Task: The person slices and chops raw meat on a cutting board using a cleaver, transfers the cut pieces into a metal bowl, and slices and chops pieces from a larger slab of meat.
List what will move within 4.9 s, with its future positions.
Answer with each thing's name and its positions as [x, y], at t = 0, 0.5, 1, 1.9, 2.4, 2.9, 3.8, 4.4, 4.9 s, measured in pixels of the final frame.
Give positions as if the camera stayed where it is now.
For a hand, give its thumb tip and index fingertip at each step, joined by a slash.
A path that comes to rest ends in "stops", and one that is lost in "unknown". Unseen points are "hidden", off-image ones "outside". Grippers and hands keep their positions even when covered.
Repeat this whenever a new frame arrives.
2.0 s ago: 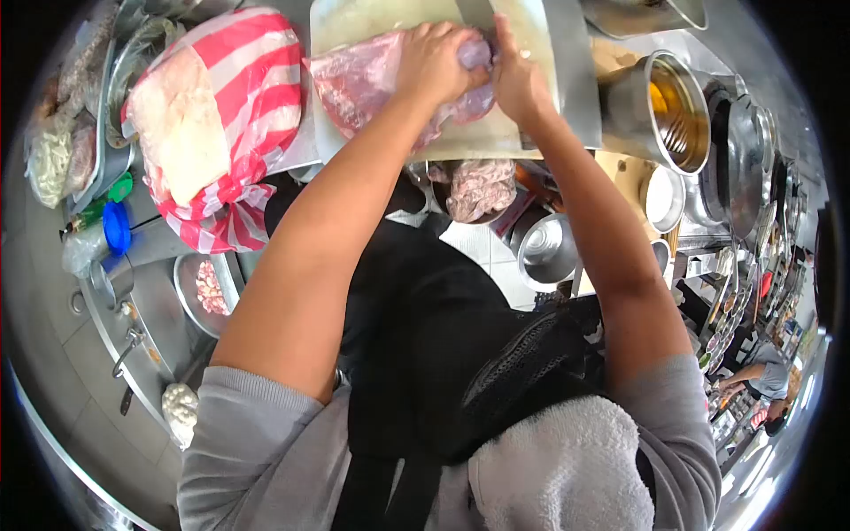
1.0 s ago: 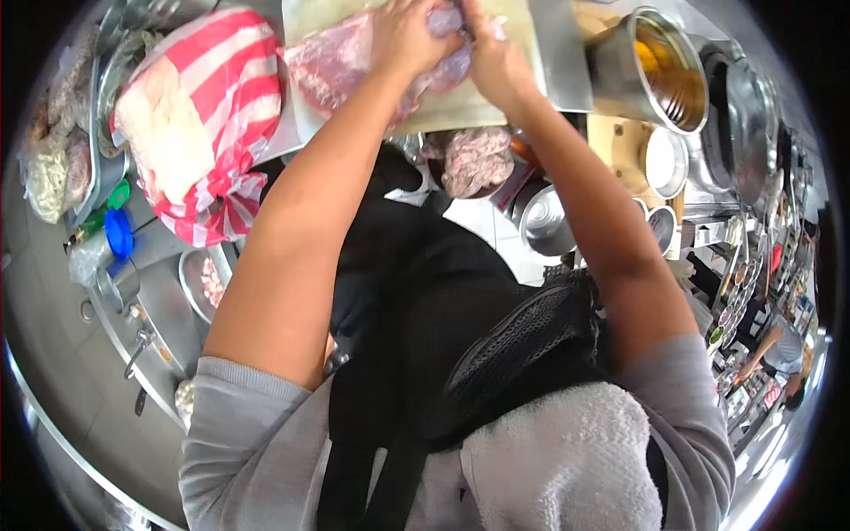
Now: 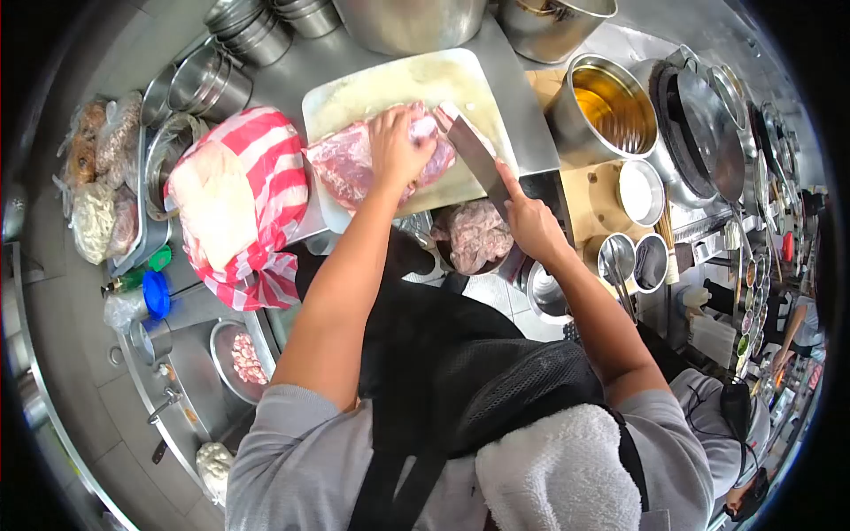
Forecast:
steel cleaver: [477, 159] [483, 165] [470, 119] [516, 224] [523, 231] [512, 170] [477, 95] [468, 86] [483, 151]
large slab of raw meat: [375, 157] [375, 142] [372, 142] [346, 123] stops
small strip of fatty meat: [446, 117] [446, 117] [446, 117] [446, 117] [461, 124] [457, 152] [466, 153] [467, 150] [460, 159]
left hand: [428, 136]/[418, 113] [383, 159]/[386, 126] [387, 162]/[386, 138] [387, 124]/[406, 100] [471, 152]/[465, 122] [450, 159]/[443, 143] [469, 156]/[465, 146] stops
right hand: [509, 203]/[503, 156] [513, 209]/[511, 163] [502, 198]/[503, 141] [536, 266]/[544, 219] [541, 272]/[549, 230] [533, 213]/[541, 171] [509, 151]/[512, 101] [501, 144]/[501, 95] [521, 211]/[508, 154]

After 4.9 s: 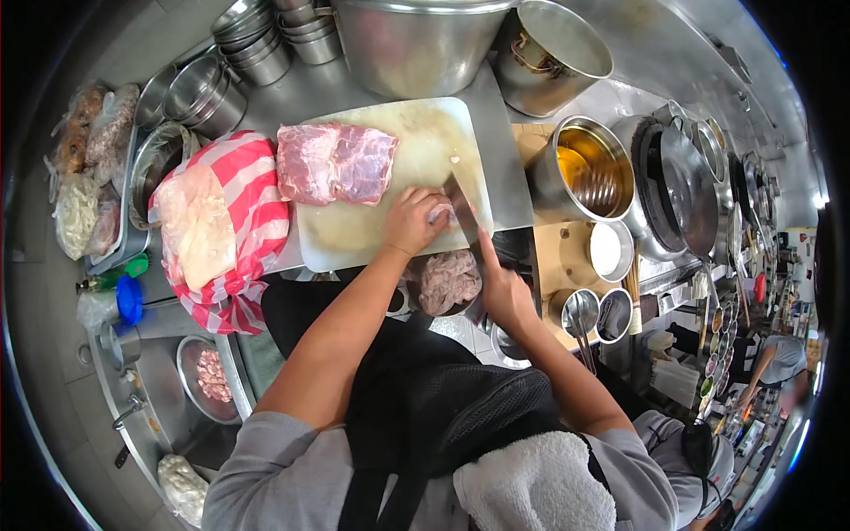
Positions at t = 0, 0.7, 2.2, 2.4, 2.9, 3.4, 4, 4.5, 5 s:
steel cleaver: [462, 211] [447, 191] [470, 205] [467, 218] [445, 196] [454, 224] [445, 211] [442, 219] [436, 177]
small strip of fatty meat: [440, 212] [435, 211] [439, 219] [436, 222] [430, 218] [427, 220] [426, 214] [415, 210] [422, 221]
left hand: [446, 208]/[445, 199] [440, 208]/[438, 198] [428, 227]/[427, 215] [426, 229]/[426, 217] [433, 218]/[426, 206] [432, 219]/[429, 208] [432, 215]/[427, 201] [421, 206]/[414, 197] [421, 232]/[417, 208]
right hand: [492, 271]/[486, 217] [472, 239]/[470, 194] [508, 263]/[504, 217] [504, 250]/[493, 209] [473, 247]/[475, 200] [481, 268]/[478, 221] [474, 259]/[463, 210] [475, 267]/[467, 222] [463, 228]/[465, 184]

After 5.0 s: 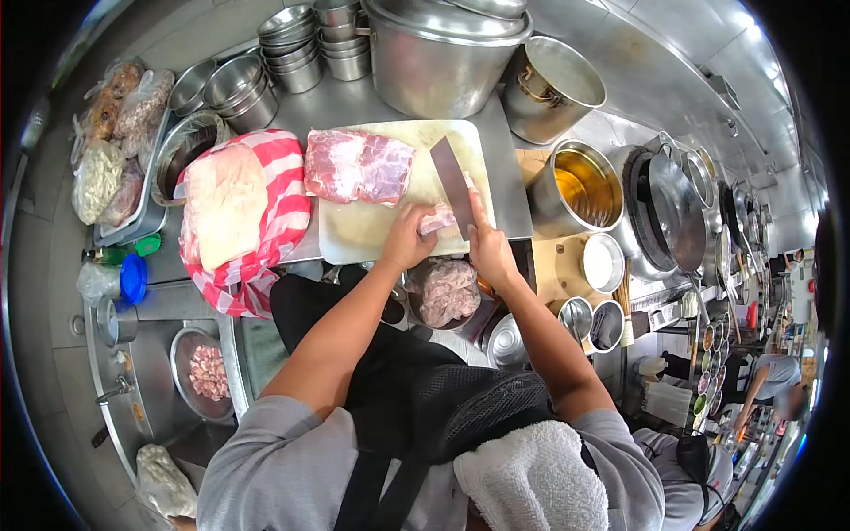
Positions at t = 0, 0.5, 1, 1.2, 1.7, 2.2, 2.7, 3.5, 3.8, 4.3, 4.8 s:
steel cleaver: [452, 179] [437, 192] [443, 197] [430, 182] [424, 182] [468, 194] [442, 199] [430, 195] [439, 215] [437, 214] [435, 208]
small strip of fatty meat: [436, 219] [433, 224] [434, 224] [433, 225] [434, 230] [434, 218] [425, 220] [418, 223] stops
left hand: [434, 230]/[432, 208] [438, 229]/[435, 212] [439, 227]/[439, 213] [438, 227]/[438, 214] [440, 232]/[437, 219] [435, 221]/[432, 206] [428, 223]/[425, 211] [428, 221]/[427, 211] [426, 218]/[424, 209] [425, 216]/[423, 211] [418, 212]/[415, 211]
right hand: [473, 225]/[476, 186] [463, 235]/[460, 195] [472, 245]/[465, 203] [460, 230]/[453, 189] [463, 232]/[446, 187] [495, 243]/[486, 200] [468, 244]/[470, 203] [460, 245]/[454, 201] [473, 268]/[459, 220] [465, 261]/[455, 216] [461, 248]/[457, 208]

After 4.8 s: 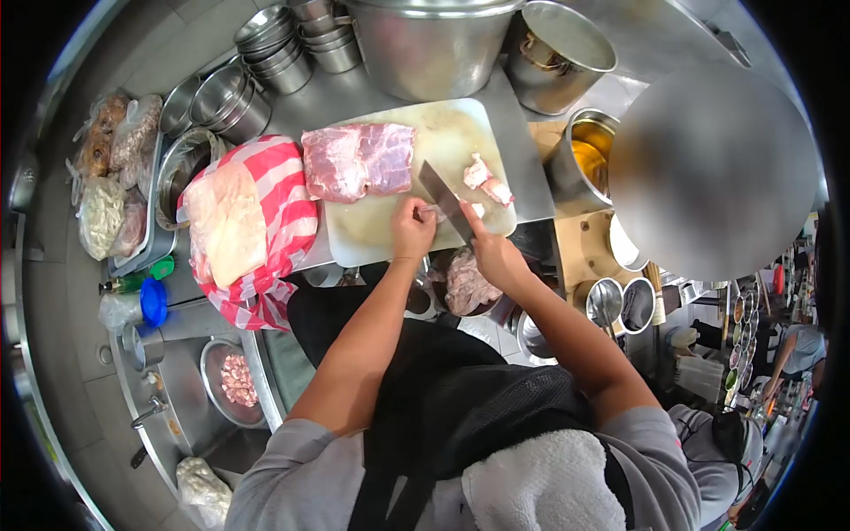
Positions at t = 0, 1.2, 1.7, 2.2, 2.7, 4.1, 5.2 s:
steel cleaver: [445, 199] [461, 235] [464, 241] [539, 240] [535, 239] [517, 239] [525, 239]
large slab of raw meat: [357, 161] [357, 161] [357, 161] [357, 161] [357, 161] [357, 161] [378, 164]
small strip of fatty meat: [429, 212] [423, 222] [406, 221] [481, 207] [489, 213] hidden hidden
small fatty meat trimmings: [486, 181] [486, 181] [486, 181] [492, 185] [486, 204] hidden hidden
left hand: [428, 205]/[424, 205] [413, 216]/[408, 219] [397, 212]/[396, 215] [495, 203]/[477, 166] [492, 211]/[489, 202] [326, 228]/[315, 215] [358, 151]/[349, 137]
right hand: [478, 240]/[470, 197] [499, 278]/[493, 236] [497, 279]/[489, 236] [541, 273]/[560, 238] [544, 281]/[553, 248] [532, 272]/[543, 235] [536, 280]/[553, 242]

